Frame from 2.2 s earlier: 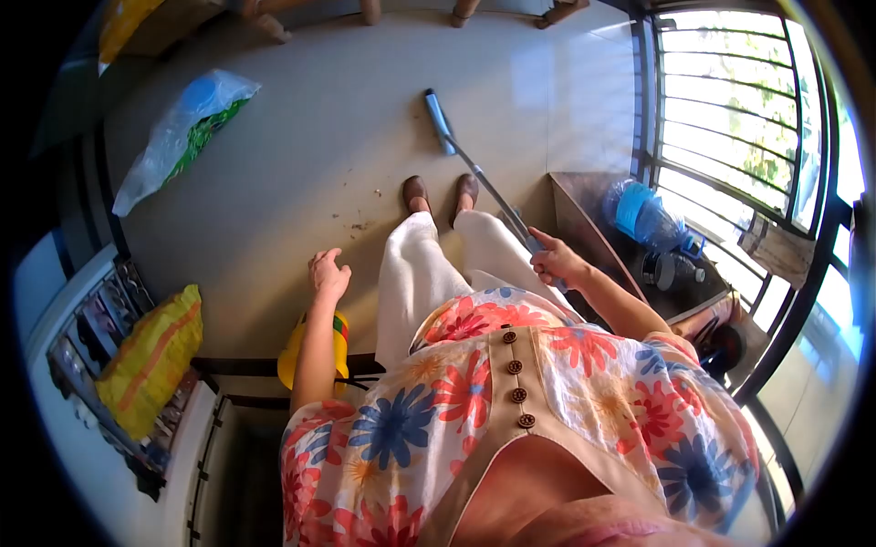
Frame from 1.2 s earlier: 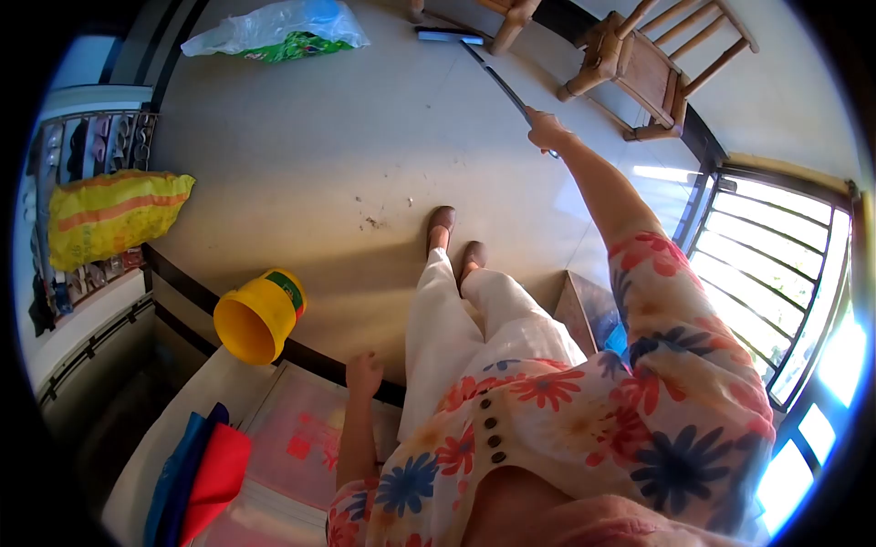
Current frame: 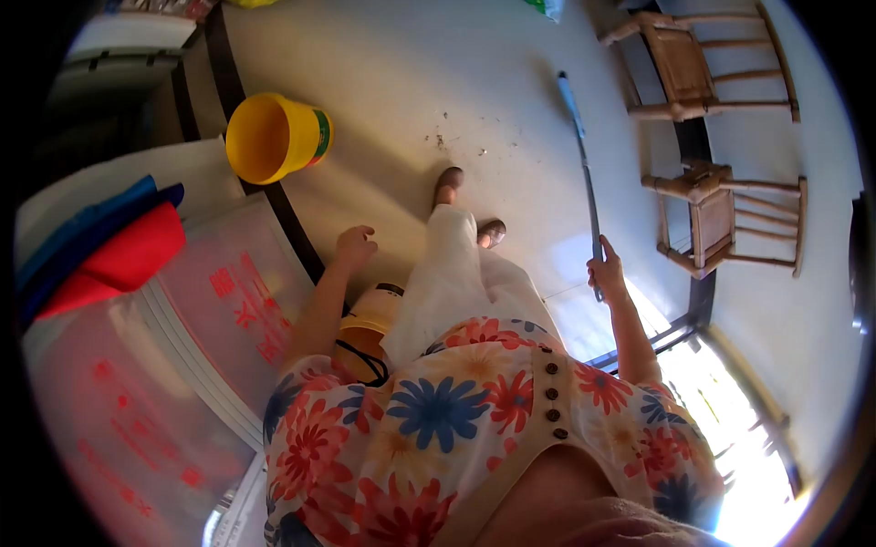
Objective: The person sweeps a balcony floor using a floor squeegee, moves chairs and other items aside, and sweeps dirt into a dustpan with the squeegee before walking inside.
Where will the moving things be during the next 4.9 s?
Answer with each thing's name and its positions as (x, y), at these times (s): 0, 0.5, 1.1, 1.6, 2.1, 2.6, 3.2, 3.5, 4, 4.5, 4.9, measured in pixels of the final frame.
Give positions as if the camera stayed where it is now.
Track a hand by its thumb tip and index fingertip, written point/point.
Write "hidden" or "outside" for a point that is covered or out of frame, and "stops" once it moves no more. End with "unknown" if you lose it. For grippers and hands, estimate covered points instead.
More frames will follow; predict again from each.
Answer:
light blue squeegee broom with metal handle: (584, 167) (490, 86) (426, 62) (388, 47) (265, 114) (344, 113) (269, 115) (233, 124) (278, 49) outside outside
yellow bucket with green label: (278, 138) (278, 138) (281, 141) (285, 166) (336, 237) (369, 258) (379, 258) (367, 256) (348, 240) stops
left hand: (372, 245)/(369, 232) (300, 167)/(302, 173) (291, 160)/(294, 160) (290, 198)/(294, 197) (355, 268)/(356, 264) (394, 277)/(392, 275) (402, 290)/(403, 289) (390, 285)/(388, 281) (295, 222)/(296, 218) (213, 65)/(217, 63) outside
right hand: (592, 264)/(601, 237) (547, 205)/(556, 175) (467, 99)/(481, 77) (434, 62)/(445, 41) (313, 78)/(326, 78) (415, 77)/(426, 73) (322, 88)/(338, 88) (273, 96)/(286, 95) (327, 12)/(347, 16) outside outside

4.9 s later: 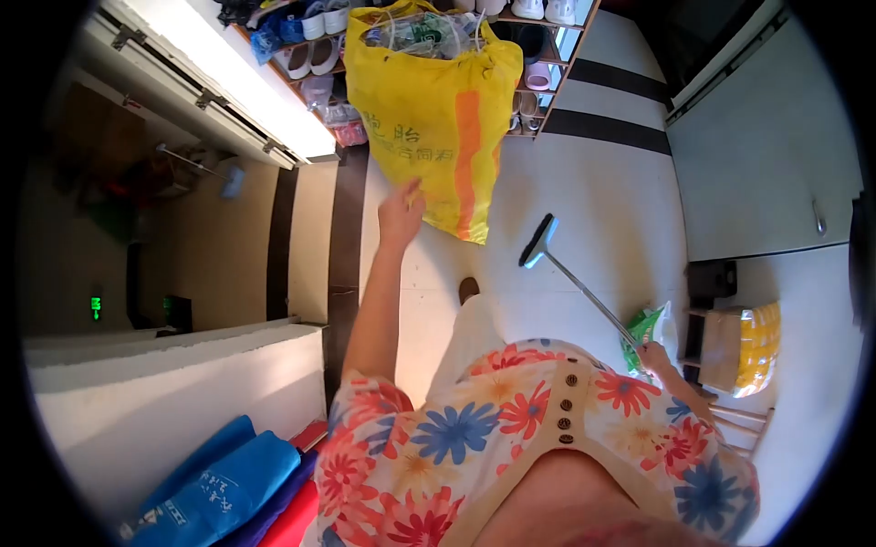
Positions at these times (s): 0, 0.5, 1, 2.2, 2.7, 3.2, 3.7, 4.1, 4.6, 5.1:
light blue squeegee broom with metal handle: (580, 286) (604, 203) (598, 166) (471, 141) (472, 158) (390, 217) (380, 252) (453, 215) (418, 167) (423, 194)
large yellow sack of plastic bottles: (431, 116) (428, 119) (396, 140) (434, 422) (426, 423) (384, 424) (340, 400) (316, 391) (313, 381) (312, 377)
left hand: (420, 199)/(416, 184) (453, 67)/(445, 62) (434, 100)/(421, 108) (404, 466)/(420, 478) (376, 458)/(392, 469) (303, 463)/(315, 479) (249, 452)/(257, 468) (203, 405)/(204, 421) (203, 366)/(198, 380) (230, 367)/(201, 376)
right hand: (638, 346)/(642, 357) (670, 250)/(676, 259) (670, 177)/(675, 179) (545, 141)/(533, 136) (555, 132)/(542, 130) (469, 175)/(451, 173) (436, 208)/(429, 211) (530, 154)/(511, 161) (474, 146)/(460, 146) (504, 173)/(487, 169)

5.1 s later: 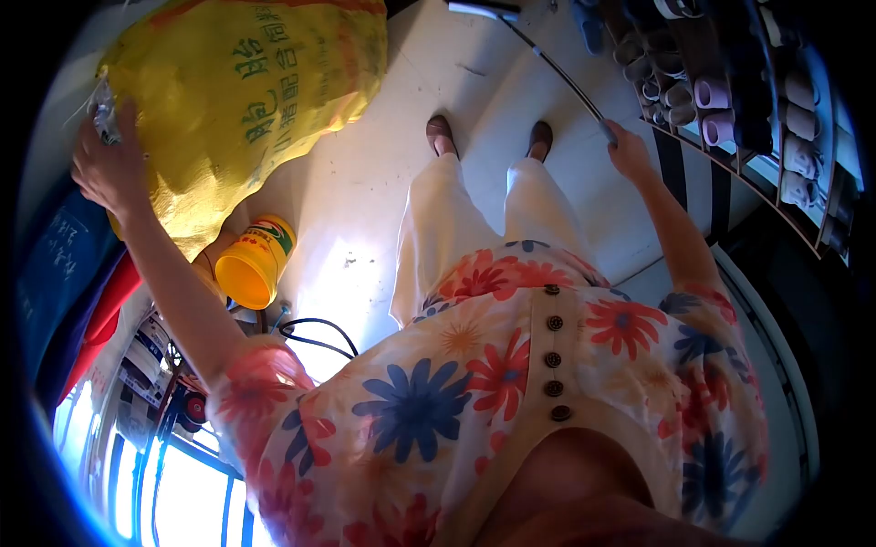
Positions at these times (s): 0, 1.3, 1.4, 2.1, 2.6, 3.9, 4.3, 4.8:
light blue squeegee broom with metal handle: (538, 52) (520, 76) (518, 87) outside outside (486, 1) stops
large yellow sack of plastic bottles: (239, 103) (201, 152) (197, 132) (242, 146) stops
dark blue slipper: hidden hidden hidden outside outside outside outside (552, 31)
left hand: (134, 105)/(92, 113) (131, 244)/(116, 246) (139, 227)/(128, 225) (554, 36)/(558, 47) (539, 35)/(536, 36) (560, 46)/(555, 46) stops
right hand: (613, 144)/(608, 120) (598, 165)/(590, 140) (600, 173)/(593, 149) (589, 77)/(578, 68) (604, 59)/(604, 67) outside outside (561, 51)/(560, 54)

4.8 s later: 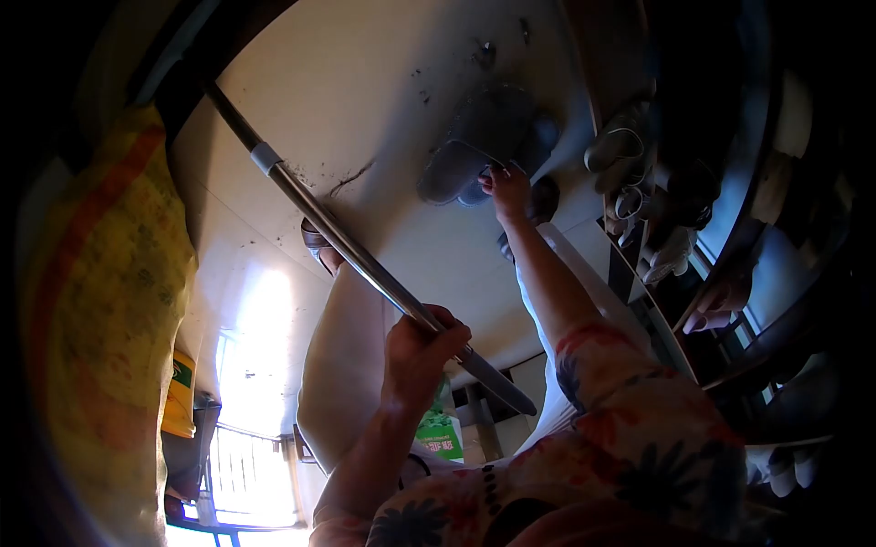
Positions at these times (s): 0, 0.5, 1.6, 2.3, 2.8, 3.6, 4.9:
light blue squeegee broom with metal handle: (276, 170) (273, 175) (285, 138) (540, 268) (523, 464) (421, 517) (340, 480)
dark blue slipper: (475, 142) (486, 132) (578, 28) stops
dark blue slipper: (531, 148) (542, 137) (595, 81) stops
left hand: (459, 331)/(451, 322) (450, 338)/(445, 328) (463, 327)/(456, 295) (303, 496)/(293, 477) (352, 529)/(340, 517) (366, 518)/(359, 509) (351, 510)/(346, 501)
right hand: (491, 163)/(489, 166) (514, 136)/(518, 135) (527, 373)/(537, 322) (535, 411)/(544, 388) (550, 502)/(548, 488) (515, 538)/(515, 523) (437, 509)/(423, 499)

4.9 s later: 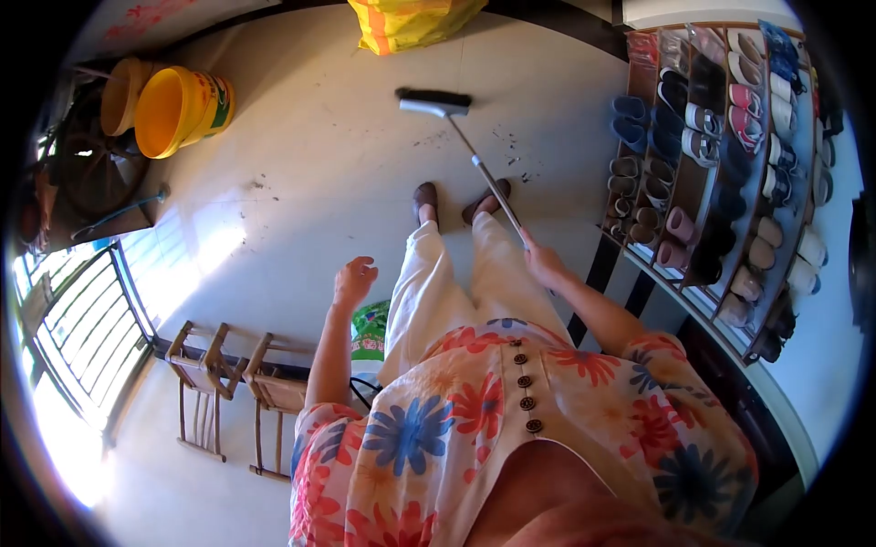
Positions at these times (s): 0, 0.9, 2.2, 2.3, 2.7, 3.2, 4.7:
light blue squeegee broom with metal handle: (478, 161) (515, 212) (695, 20) (690, 19) outside outside (634, 114)
blue long-handled dustpan: hidden hidden outside outside outside outside (577, 65)
left hand: (373, 269)/(370, 261) (369, 255)/(367, 245) outside outside unknown
right hand: (528, 253)/(524, 229) (528, 311)/(534, 285) (735, 83)/(723, 75) (729, 82)/(719, 73) (732, 51)/(722, 50) outside (620, 61)/(606, 75)

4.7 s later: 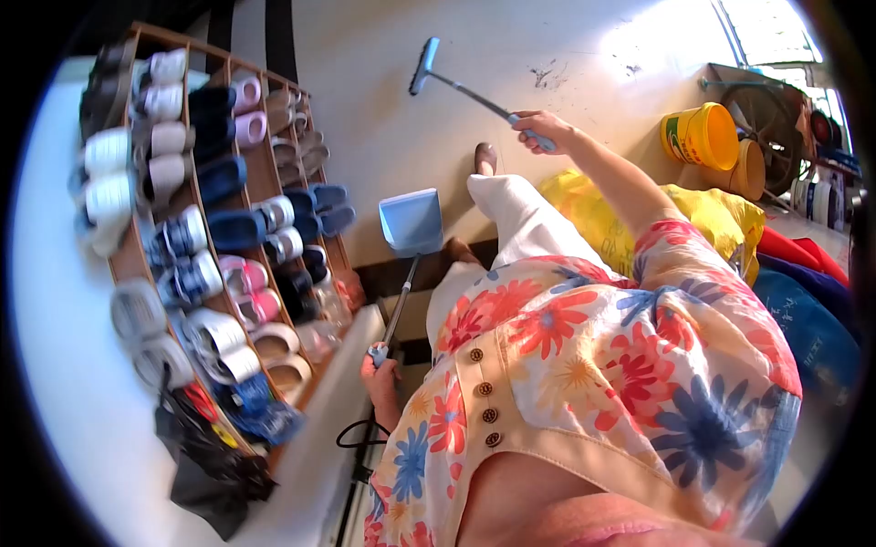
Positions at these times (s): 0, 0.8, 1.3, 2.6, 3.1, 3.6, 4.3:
light blue squeegee broom with metal handle: (467, 92) (592, 47) (648, 89) (659, 44) (654, 13) (627, 7) (601, 14)
blue long-handled dustpan: (411, 223) (442, 75) (500, 48) (470, 69) (470, 68) (473, 61) (475, 57)
left hand: (391, 361)/(384, 346) (400, 22)/(406, 19) outside outside outside stops
right hand: (515, 128)/(506, 119) (646, 117)/(639, 110) (648, 115)/(645, 111) (694, 74)/(687, 72) (662, 32)/(662, 33) (670, 43)/(660, 34) (657, 50)/(644, 42)

